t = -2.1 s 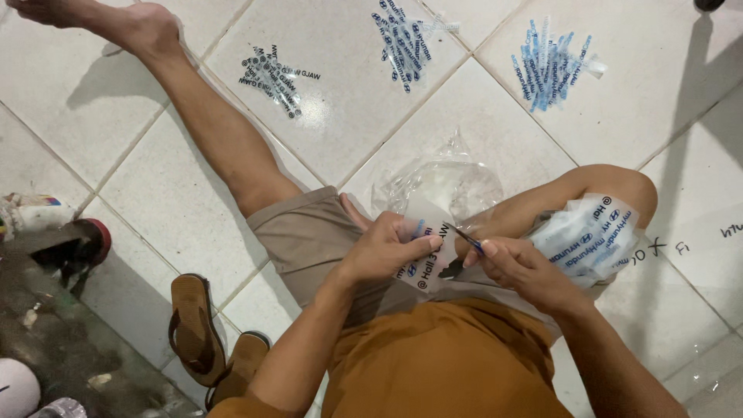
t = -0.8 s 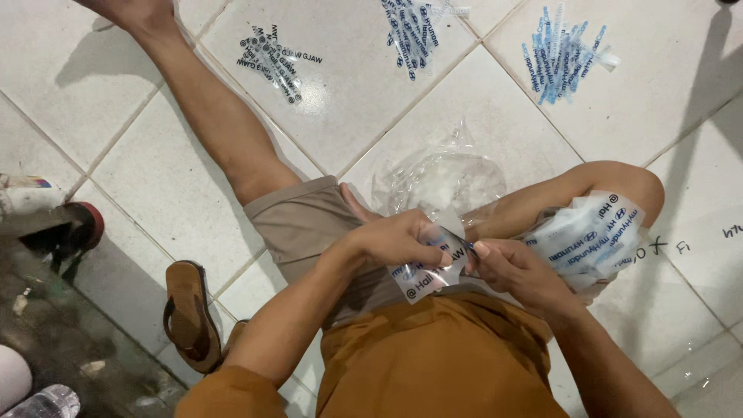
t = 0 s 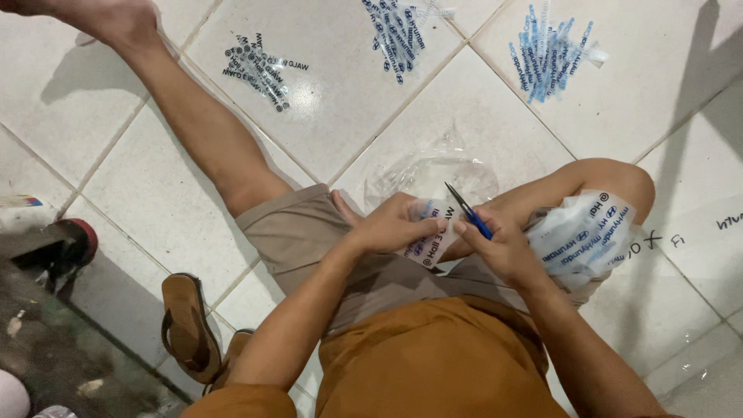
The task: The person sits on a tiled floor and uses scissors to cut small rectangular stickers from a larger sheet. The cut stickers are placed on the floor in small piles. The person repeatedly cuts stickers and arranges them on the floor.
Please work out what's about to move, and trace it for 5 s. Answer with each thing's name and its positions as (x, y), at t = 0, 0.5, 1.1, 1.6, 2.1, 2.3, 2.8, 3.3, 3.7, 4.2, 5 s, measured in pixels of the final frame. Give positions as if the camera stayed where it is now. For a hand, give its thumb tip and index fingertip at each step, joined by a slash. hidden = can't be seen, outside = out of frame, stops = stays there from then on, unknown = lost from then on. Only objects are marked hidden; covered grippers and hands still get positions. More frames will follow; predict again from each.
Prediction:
blue-handled thread snips: (469, 211) (468, 229) (461, 237) (462, 232) (462, 239) (461, 238) (459, 232) (457, 225) (457, 213) (454, 242) (434, 246)
clear sticker sheet with black and blue text: (428, 232) (413, 199) (415, 199) (417, 201) (421, 204) (421, 206) (431, 223) (436, 230) (429, 230) (399, 205) (397, 213)
left hand: (437, 228)/(429, 238) (429, 216)/(426, 242) (430, 211)/(432, 229) (434, 209)/(440, 231) (437, 222)/(440, 244) (438, 224)/(438, 248) (446, 241)/(444, 261) (453, 249)/(448, 269) (443, 247)/(440, 263) (413, 232)/(413, 251) (412, 239)/(411, 258)
right hand: (458, 220)/(460, 231) (483, 228)/(458, 254) (477, 237)/(448, 258) (476, 234)/(449, 256) (475, 240)/(452, 262) (474, 240)/(453, 263) (473, 239)/(452, 266) (467, 225)/(446, 255) (459, 212)/(442, 242) (473, 239)/(461, 268) (448, 242)/(436, 275)

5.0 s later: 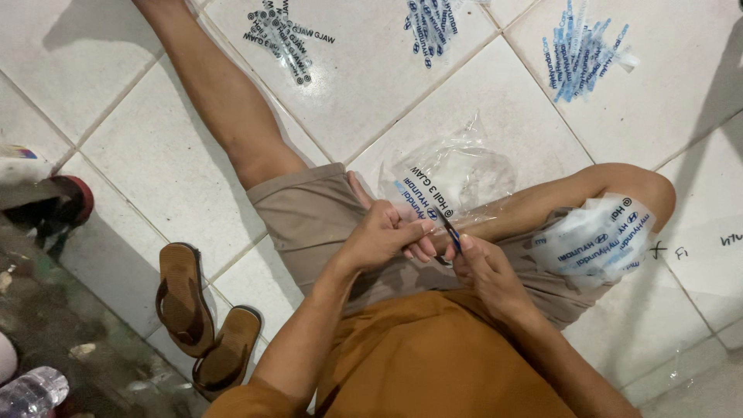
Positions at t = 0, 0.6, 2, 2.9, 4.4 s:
blue-handled thread snips: (453, 235) (425, 213) (281, 42) (376, 131) (392, 137)
clear sticker sheet with black and blue text: (420, 197) (400, 195) (255, 63) (323, 86) (356, 117)
left hand: (434, 225)/(430, 244) (419, 232)/(415, 240) (270, 90)/(279, 94) (336, 118)/(343, 125) (369, 151)/(376, 160)
right hand: (468, 231)/(452, 264) (435, 208)/(426, 241) (274, 57)/(289, 73) (394, 128)/(373, 156) (411, 137)/(391, 168)

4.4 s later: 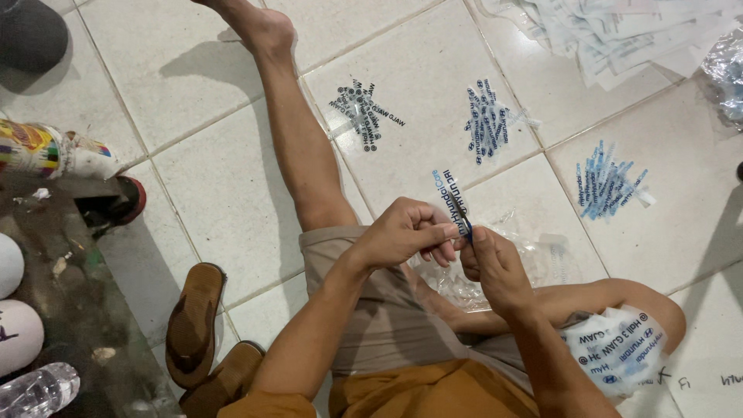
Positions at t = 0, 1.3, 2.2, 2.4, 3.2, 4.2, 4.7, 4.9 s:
blue-handled thread snips: (464, 222) (496, 118) (541, 214) (551, 257) (544, 280) (576, 270) (623, 238) (635, 215)
clear sticker sheet with black and blue text: (449, 202) (485, 126) (520, 206) (526, 218) (558, 247) (607, 251) (640, 230) (647, 213)
left hand: (456, 232)/(457, 240) (495, 142)/(486, 148) (507, 227)/(506, 228) (518, 231)/(514, 237) (548, 264)/(541, 273) (601, 289)/(595, 294) (622, 261)/(618, 263) (636, 240)/(627, 242)
right hand: (484, 227)/(456, 247) (502, 115)/(490, 136) (527, 217)/(517, 222) (566, 264)/(524, 270) (562, 293)/(527, 304) (588, 285)/(555, 304) (632, 243)/(611, 268) (642, 223)/(619, 247)

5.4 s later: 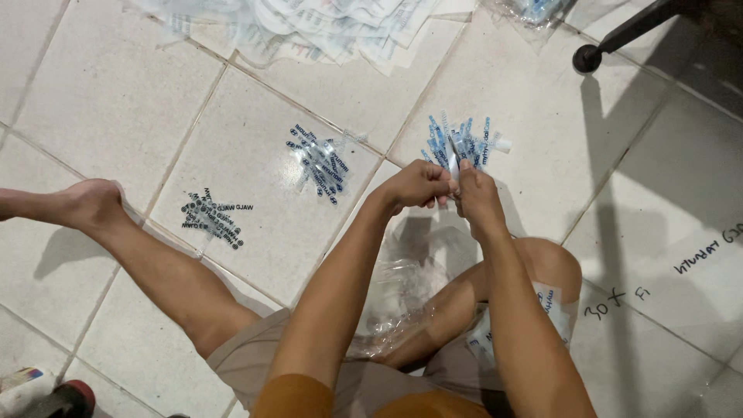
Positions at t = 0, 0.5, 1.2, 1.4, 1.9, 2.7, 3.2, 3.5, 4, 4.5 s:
blue-handled thread snips: (455, 152) (484, 176) (466, 232) (456, 233) (427, 236) (357, 342) (390, 354) (385, 353) (401, 344) (478, 321)
Hyundai logo sticker strip: hidden hidden hidden hidden (294, 158) (330, 368) (343, 356) (354, 358) (358, 350) (302, 187)
left hand: (450, 190)/(455, 192) (387, 320)/(377, 323) (291, 193)/(291, 191) (310, 174)/(298, 161) (298, 156)/(297, 153) (317, 381)/(322, 365) (337, 359)/(344, 364) (350, 363)/(354, 359) (355, 356)/(359, 355) (305, 188)/(318, 197)
right hand: (466, 161)/(455, 187) (486, 175)/(470, 193) (471, 240)/(457, 249) (463, 241)/(447, 249) (435, 244)/(419, 254) (344, 355)/(344, 356) (401, 352)/(384, 371) (398, 350)/(381, 373) (416, 347)/(408, 377) (491, 325)/(466, 339)

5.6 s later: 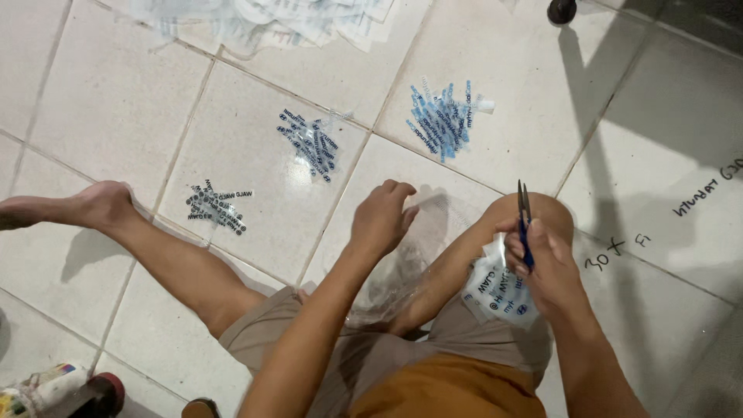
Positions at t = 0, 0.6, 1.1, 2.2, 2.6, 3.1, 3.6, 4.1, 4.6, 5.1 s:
blue-handled thread snips: (525, 223) (612, 263) (417, 272) (413, 319) (408, 326) (401, 336) (391, 324) (390, 291) (377, 295) (381, 348)
clear sticker sheet with blue myHyundaiCare text: hidden hidden (390, 331) (351, 354) (350, 359) (352, 369) (363, 355) (374, 324) (355, 319) (318, 301)
left hand: (412, 210)/(412, 192) (405, 209)/(408, 208) (355, 357)/(355, 356) (362, 339)/(352, 358) (359, 347)/(348, 366) (360, 361)/(360, 370) (371, 350)/(372, 353) (376, 313)/(376, 317) (362, 336)/(368, 326) (337, 309)/(313, 294)
right hand: (541, 218)/(500, 225) (606, 273)/(580, 274) (407, 296)/(415, 295) (424, 323)/(408, 339) (417, 327)/(407, 346) (413, 335)/(403, 354) (400, 321)/(407, 353) (396, 290)/(400, 313) (369, 306)/(366, 296) (385, 346)/(369, 355)

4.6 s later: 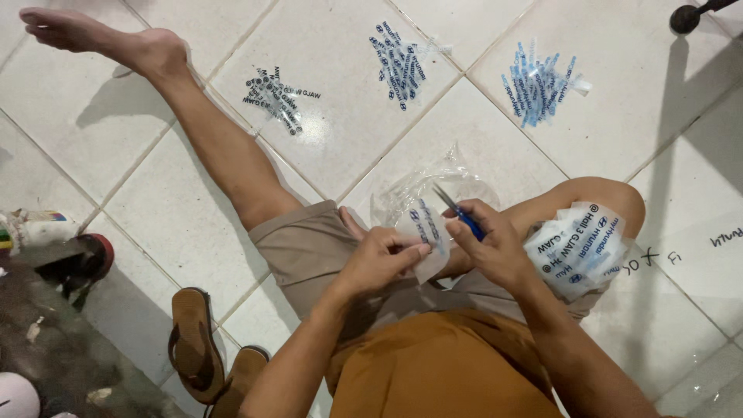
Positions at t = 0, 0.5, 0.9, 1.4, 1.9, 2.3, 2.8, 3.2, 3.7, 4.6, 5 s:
blue-handled thread snips: (460, 212) (442, 267) (444, 243) (443, 238) (443, 234) (443, 232) (450, 233) (453, 232) (465, 220) (456, 249) (455, 250)
clear sticker sheet with blue myHyundaiCare text: (425, 232) (388, 207) (400, 215) (402, 219) (405, 222) (410, 230) (414, 233) (416, 227) (421, 231) (417, 216) (417, 218)
left hand: (426, 251)/(431, 245) (417, 214)/(374, 204) (428, 227)/(348, 204) (426, 233)/(348, 206) (433, 235)/(345, 209) (442, 229)/(430, 225) (447, 240)/(426, 225) (434, 244)/(392, 203) (432, 249)/(428, 241) (435, 233)/(432, 248) (432, 237)/(427, 248)
right hand: (449, 221)/(445, 212) (451, 264)/(423, 273) (459, 250)/(432, 260) (460, 244)/(435, 256) (457, 240)/(434, 254) (455, 242)/(438, 263) (465, 242)/(443, 255) (470, 240)/(444, 251) (452, 228)/(450, 236) (471, 247)/(451, 269) (469, 247)/(451, 272)

